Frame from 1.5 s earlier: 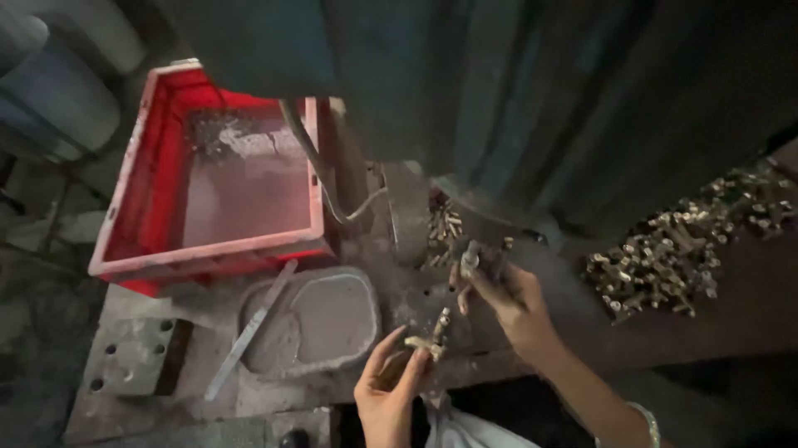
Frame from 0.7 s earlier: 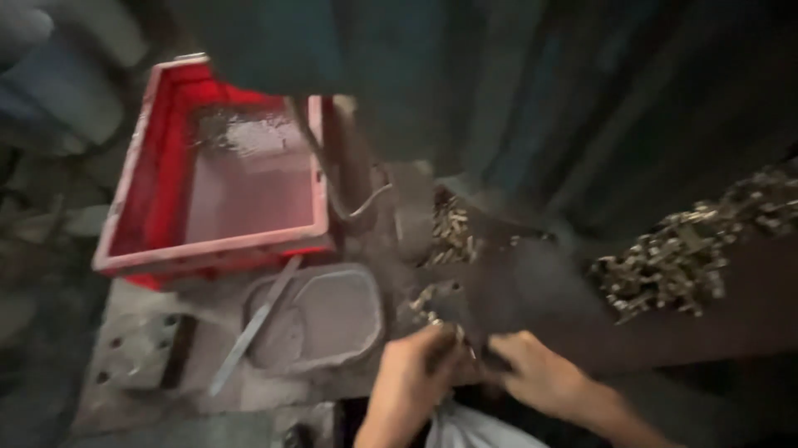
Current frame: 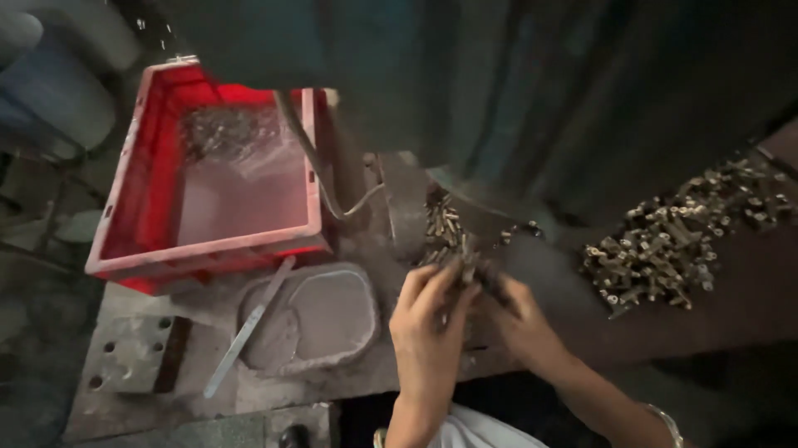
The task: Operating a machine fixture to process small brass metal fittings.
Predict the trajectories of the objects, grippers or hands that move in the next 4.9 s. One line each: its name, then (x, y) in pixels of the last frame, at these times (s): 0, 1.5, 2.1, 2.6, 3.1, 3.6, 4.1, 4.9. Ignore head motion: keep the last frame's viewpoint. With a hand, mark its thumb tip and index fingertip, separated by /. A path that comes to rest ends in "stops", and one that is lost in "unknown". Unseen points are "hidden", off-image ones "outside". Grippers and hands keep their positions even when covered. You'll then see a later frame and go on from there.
dark hand-held clamp tool: (491, 281) (505, 273) (501, 280) (491, 260) (502, 266) (500, 270) (499, 277) (505, 277)
brass cross fitting: hidden hidden (473, 327) (460, 316) (449, 331) stops
small brass pin: hidden hidden hidden (492, 306) (419, 326) (345, 347) (361, 351) (440, 357)
left hand: (469, 294)/(459, 263) (484, 368)/(492, 331) (463, 373)/(476, 349) (446, 356)/(457, 321) (512, 318)/(513, 313) (337, 355)/(343, 343) (350, 352)/(355, 340) (432, 367)/(425, 361)
right hand: (474, 306)/(462, 290) (481, 287)/(469, 287) (479, 283)/(467, 277) (478, 280)/(465, 278) (482, 280)/(467, 280) (477, 282)/(468, 275) (482, 284)/(467, 277) (481, 286)/(468, 281)

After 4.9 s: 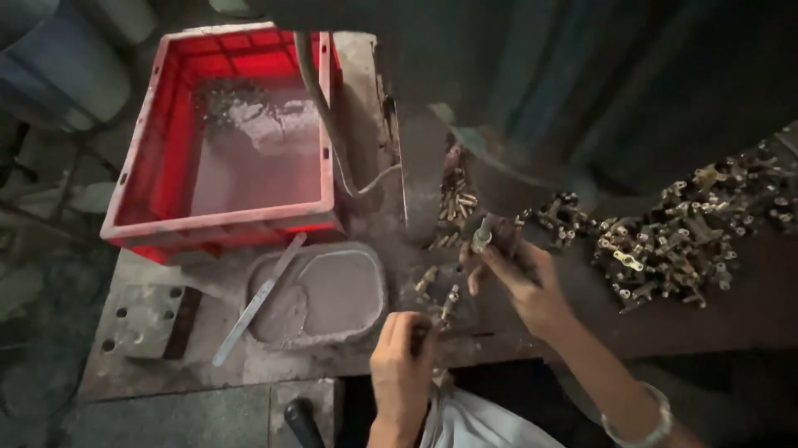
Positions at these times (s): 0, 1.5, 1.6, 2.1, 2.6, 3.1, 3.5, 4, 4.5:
dark hand-held clamp tool: (509, 244) (503, 294) (501, 292) (471, 294) (503, 252) (495, 259) (494, 245) stops
brass cross fitting: (481, 236) (476, 290) (473, 284) (299, 156) hidden hidden hidden hidden hidden
brass cross fitting: (450, 300) (450, 300) (450, 300) (453, 300) (481, 233) (472, 234) (470, 236) (467, 239) (461, 236)
brass cross fitting: hidden hidden hidden hidden hidden hidden (526, 334) (492, 316) (442, 290)
left hand: (432, 331)/(425, 326) (447, 312)/(461, 279) (423, 311)/(431, 272) (340, 268)/(342, 251) (471, 257)/(465, 227) (514, 300)/(511, 292) (501, 336)/(502, 322) (450, 343)/(464, 312) (506, 304)/(505, 292)
right hand: (485, 252)/(472, 248) (480, 289)/(467, 281) (486, 308)/(480, 290) (495, 321)/(477, 308) (490, 270)/(483, 258) (467, 246)/(470, 240) (480, 252)/(475, 240) (483, 255)/(477, 225) (475, 253)/(461, 253)

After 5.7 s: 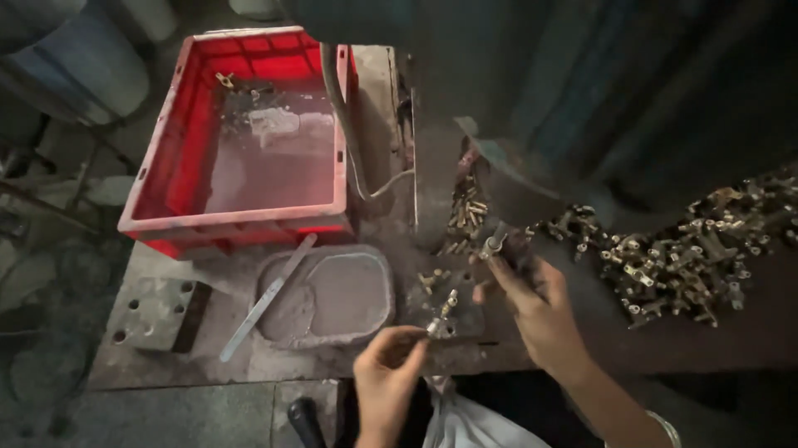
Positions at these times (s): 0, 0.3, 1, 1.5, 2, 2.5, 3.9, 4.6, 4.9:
dark hand-held clamp tool: (520, 255) (521, 251) (518, 259) (520, 257) (512, 264) (493, 372) (522, 256) (515, 265) (527, 242)
brass T-shaped fitting: (430, 280) (430, 280) (439, 311) (444, 332) (502, 270) (441, 283) stops
brass cross fitting: (449, 302) (449, 302) (449, 302) (449, 302) (449, 302) (449, 302) (499, 242) (507, 236) (511, 234)
small brass pin: (435, 327) (444, 313) hidden hidden hidden hidden hidden hidden hidden
left hand: (423, 344)/(421, 334) (447, 328)/(443, 317) (431, 295)/(438, 274) (440, 341)/(428, 321) (471, 292)/(469, 248) (462, 352)/(460, 339) (441, 276)/(446, 248) (571, 274)/(573, 253) (503, 371)/(499, 359)
right hand: (495, 260)/(484, 250) (498, 256)/(483, 252) (493, 260)/(480, 254) (496, 263)/(483, 260) (501, 280)/(502, 258) (511, 397)/(496, 364) (495, 264)/(483, 254) (493, 258)/(474, 252) (514, 249)/(495, 234)

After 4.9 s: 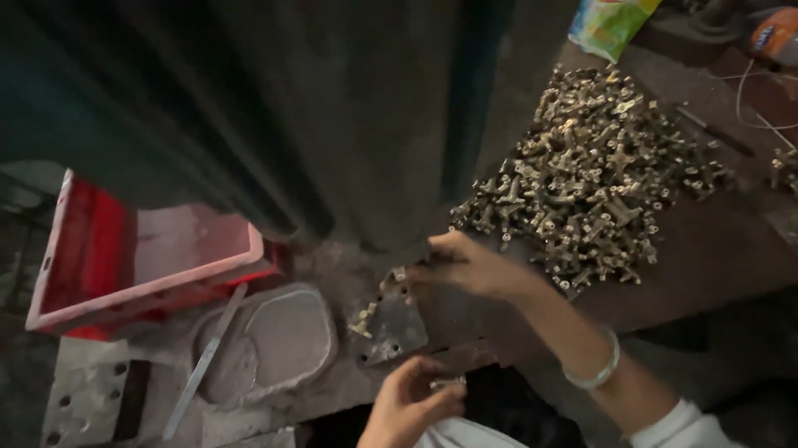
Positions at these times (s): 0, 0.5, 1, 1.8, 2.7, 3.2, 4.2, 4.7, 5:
dark hand-held clamp tool: (435, 258) (447, 246) (432, 265) (437, 269) (433, 267) (438, 269) (446, 324) (414, 297) (439, 273)
brass cross fitting: (408, 258) (411, 254) (400, 263) (409, 260) (405, 262) (409, 262) (415, 314) hidden hidden
brass cross fitting: (448, 383) (407, 315) (391, 310) (391, 310) (391, 310) (391, 310) (391, 310) (386, 322) (384, 274)
small brass pin: hidden (479, 295) (412, 318) (305, 353) hidden hidden hidden hidden hidden
left hand: (449, 385)/(447, 372) (403, 365)/(404, 317) (482, 329)/(480, 317) (317, 352)/(314, 340) (371, 336)/(359, 317) (365, 346)/(350, 318) (387, 313)/(380, 300) (316, 333)/(314, 308) (402, 293)/(386, 268)
right hand: (423, 267)/(405, 256) (422, 265)/(404, 252) (410, 290)/(400, 283) (415, 281)/(401, 273) (408, 280)/(398, 277) (411, 284)/(403, 278) (441, 327)/(442, 320) (426, 322)/(421, 312) (421, 291)/(413, 283)

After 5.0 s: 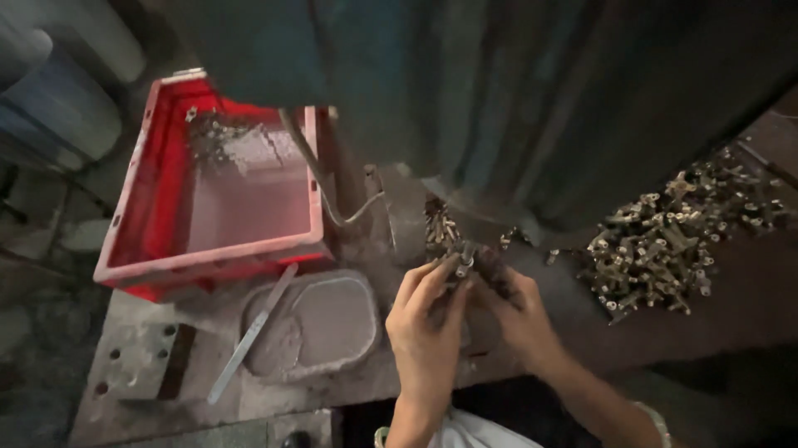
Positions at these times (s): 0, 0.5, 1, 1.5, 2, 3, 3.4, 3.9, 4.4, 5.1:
brass T-shaped fitting: (408, 301) (408, 301) (408, 301) (408, 301) (408, 301) (408, 301) (408, 301) (408, 301) (413, 321) (460, 259)
brass cross fitting: (464, 263) (475, 243) (470, 252) (466, 259) (466, 255) (461, 258) (462, 254) (464, 257) (466, 257) (463, 277)
brass cross fitting: hidden hidden (503, 359) (462, 316) (438, 316) stops
small brass pin: hidden hidden hidden (489, 315) (444, 322) (360, 335) (436, 339) (434, 335) hidden hidden
left hand: (470, 285)/(457, 258) (551, 301)/(546, 287) (494, 356)/(498, 350) (447, 354)/(462, 315) (507, 316)/(507, 305) (350, 338)/(350, 328) (431, 357)/(425, 346) (411, 331)/(406, 314) (421, 337)/(405, 310) (436, 291)/(433, 258)
right hand: (474, 288)/(465, 280) (486, 271)/(468, 252) (471, 272)/(461, 264) (475, 274)/(462, 251) (475, 273)/(462, 269) (474, 271)/(460, 267) (472, 271)/(462, 262) (470, 269)/(459, 260) (470, 273)/(457, 267) (476, 290)/(469, 281)

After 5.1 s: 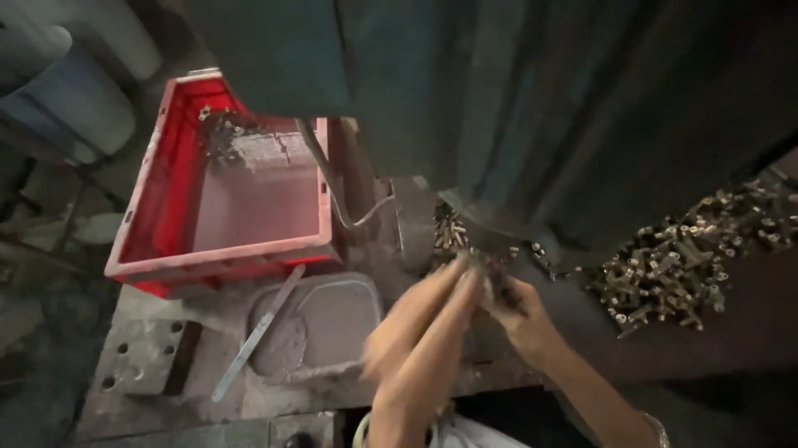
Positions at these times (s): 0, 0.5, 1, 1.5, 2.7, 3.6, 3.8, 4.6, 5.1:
dark hand-held clamp tool: (501, 286) (499, 301) (462, 303) (502, 276) (507, 257) (496, 265) (500, 265) (506, 253) (500, 266)
brass T-shaped fitting: (470, 264) (442, 285) (424, 299) stops
brass cross fitting: (473, 282) (471, 293) (219, 156) hidden hidden hidden hidden hidden hidden
brass cross fitting: (445, 321) (445, 321) (444, 321) (477, 260) (475, 259) (471, 263) (475, 263) stops
left hand: (445, 297)/(443, 263) (426, 311)/(428, 296) (325, 283)/(313, 258) (462, 294)/(450, 264) (470, 368)/(484, 333) (476, 307)/(475, 298) (477, 332)/(481, 305) (445, 333)/(452, 318) (499, 378)/(509, 358)
right hand: (484, 295)/(477, 286) (480, 311)/(477, 299) (482, 331)/(468, 324) (478, 283)/(471, 268) (488, 275)/(472, 270) (478, 281)/(465, 275) (483, 279)/(470, 268) (487, 270)/(469, 270) (480, 278)/(476, 275)

